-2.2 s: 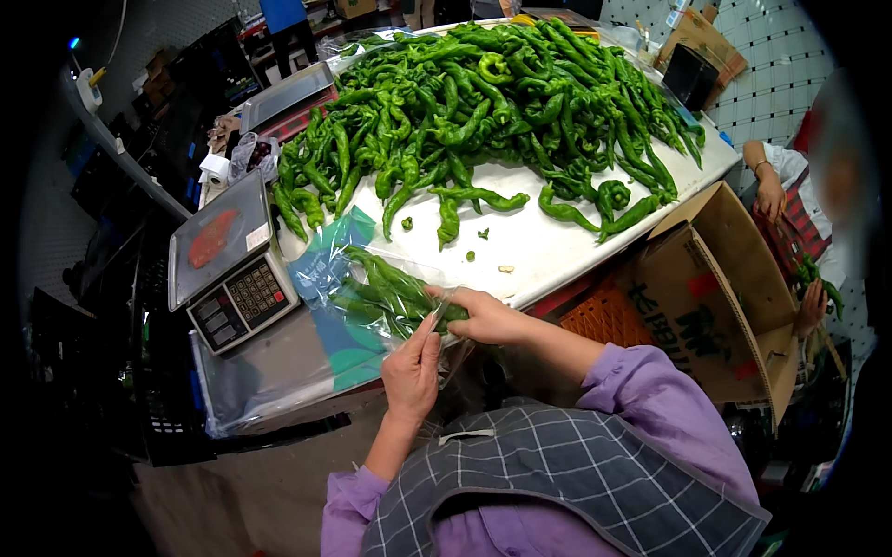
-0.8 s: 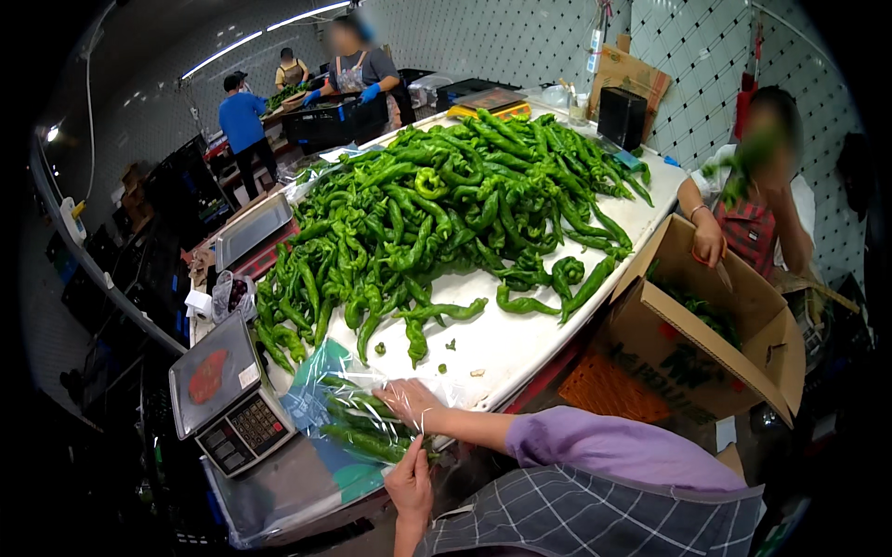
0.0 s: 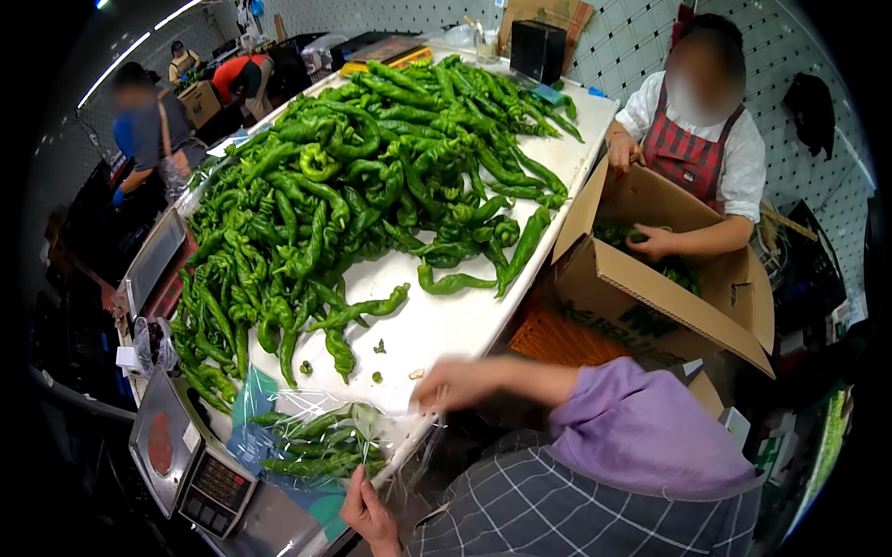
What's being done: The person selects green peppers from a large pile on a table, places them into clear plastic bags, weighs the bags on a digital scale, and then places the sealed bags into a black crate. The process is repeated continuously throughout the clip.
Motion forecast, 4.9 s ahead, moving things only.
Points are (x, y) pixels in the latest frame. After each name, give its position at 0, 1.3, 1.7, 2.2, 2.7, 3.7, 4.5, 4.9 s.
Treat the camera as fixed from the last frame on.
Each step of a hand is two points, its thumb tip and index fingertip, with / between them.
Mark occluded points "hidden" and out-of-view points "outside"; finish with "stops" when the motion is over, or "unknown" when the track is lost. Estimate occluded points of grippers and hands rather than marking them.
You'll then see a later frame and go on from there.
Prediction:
clear plastic pepper bag with green print: (307, 440) (309, 449) (310, 454) (311, 445) (311, 449) (308, 455) (295, 431) (199, 411)
long green pepper: hidden (442, 466) (382, 499) (307, 465) hidden hidden hidden hidden
curved green pepper: (450, 284) (450, 284) (450, 284) (450, 284) (441, 285) (333, 471) hidden hidden
left hand: (363, 483)/(358, 468) (363, 484)/(358, 468) (375, 492)/(366, 476) (371, 502)/(360, 485) (360, 498)/(351, 484) (384, 501)/(373, 488) (410, 485)/(397, 465) (319, 517)/(294, 501)
right hand: (428, 409)/(413, 402) (488, 459)/(465, 446) (407, 510)/(382, 489) (352, 494)/(318, 479) (450, 288)/(445, 275) (373, 481)/(339, 452) (275, 441)/(243, 408) (166, 439)/(131, 405)

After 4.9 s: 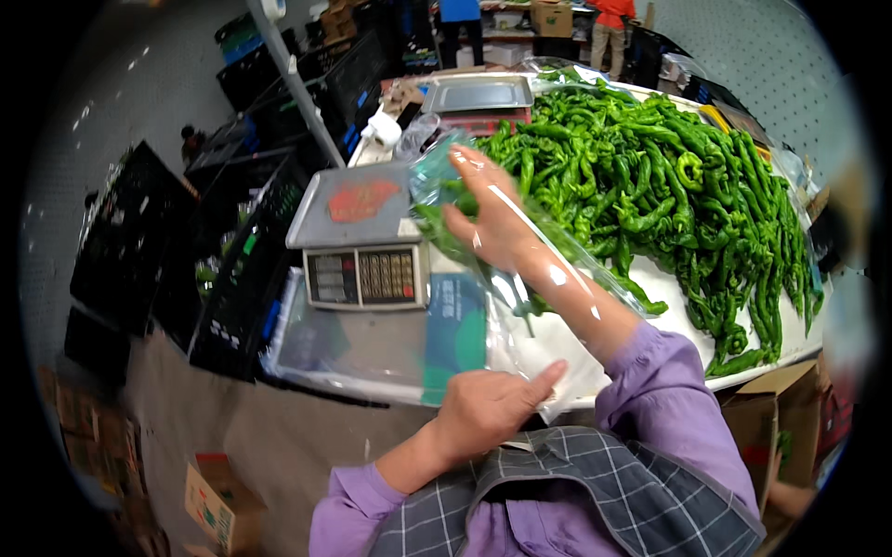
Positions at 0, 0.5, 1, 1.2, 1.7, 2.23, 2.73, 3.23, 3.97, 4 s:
clear plastic pepper bag with green print: (481, 223) (363, 203) (363, 210) (363, 210) (363, 210) (363, 210) (366, 213) (361, 209) stops
slender wavy green pepper: (634, 290) (634, 290) (625, 272) (597, 272) (574, 316) (511, 283) (454, 319) (368, 229) hidden hidden
thick light green pepper: (598, 297) (598, 297) (598, 297) (596, 292) (552, 302) (482, 282) (418, 346) (341, 235) hidden hidden
left hand: (529, 391)/(558, 364) (355, 266)/(360, 249) (351, 310)/(349, 285) (448, 333)/(460, 315) (550, 304)/(558, 290) (483, 284)/(492, 261) (370, 286)/(361, 264) (345, 262)/(347, 250) (340, 283)/(341, 266) (342, 284)/(344, 266)
right hand: (447, 209)/(454, 156) (363, 226)/(367, 203) (635, 307)/(647, 310) (590, 299)/(604, 305) (570, 350)/(569, 333) (513, 356)/(530, 296) (483, 390)/(485, 346) (372, 248)/(386, 233) (332, 228)/(338, 195) (333, 233)/(338, 199)

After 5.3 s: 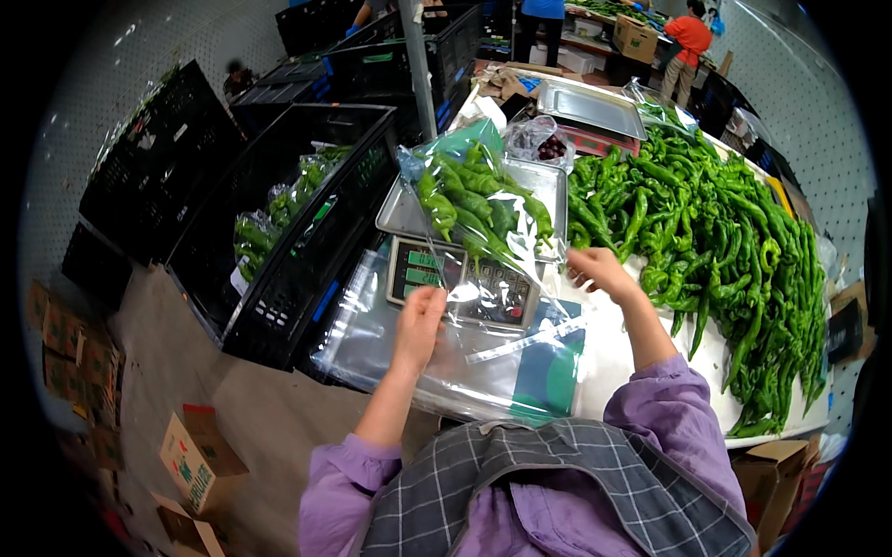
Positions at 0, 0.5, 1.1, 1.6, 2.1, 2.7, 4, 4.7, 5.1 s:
clear plastic pepper bag with green print: (477, 206) (487, 218) (650, 338) (611, 364) (597, 382) (594, 376) (615, 379) (456, 315) (208, 188)
thin plastic seal strip: hidden hidden hidden hidden (533, 513) (653, 553) hidden hidden hidden
left hand: (441, 295)/(447, 301) (452, 266)/(460, 286) (621, 107)/(629, 149) (536, 400)/(530, 419) (492, 457)/(488, 465) (472, 448)/(465, 454) (591, 364)/(581, 323) (388, 290)/(387, 255) (170, 207)/(177, 201)
right hand: (574, 250)/(573, 268) (570, 252)/(563, 271) (817, 199)/(808, 216) (646, 443)/(631, 450) (497, 493)/(506, 488) outside (651, 396)/(640, 392) (610, 321)/(570, 326) (443, 290)/(415, 309)

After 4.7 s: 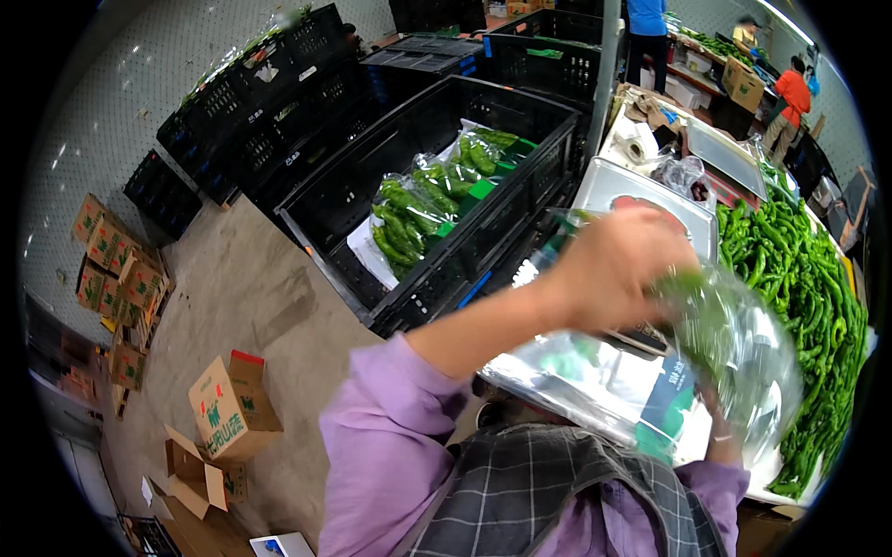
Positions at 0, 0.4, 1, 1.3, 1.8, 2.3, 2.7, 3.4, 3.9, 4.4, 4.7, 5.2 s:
clear plastic pepper bag with green print: (704, 334) (358, 137) (390, 229) (361, 232) stops
left hand: (665, 305)/(685, 274) (312, 147)/(316, 143) (359, 254)/(347, 252) (406, 240)/(408, 220) (441, 231)/(442, 217) (476, 240)/(491, 197) (458, 234)/(468, 197) (438, 260)/(442, 247) (448, 271)/(449, 266) (450, 269)/(456, 263) (456, 255)/(463, 239) (436, 270)/(444, 252)
right hand: (737, 356)/(707, 355) (640, 307)/(597, 320) (632, 305)/(607, 311) (642, 310)/(622, 313) (723, 366)/(707, 357) (693, 499)/(689, 504) (689, 485)/(685, 495) (697, 493)/(691, 496) (719, 464)/(720, 464) (645, 428)/(646, 424) (640, 424)/(639, 423) (639, 423)/(636, 423)

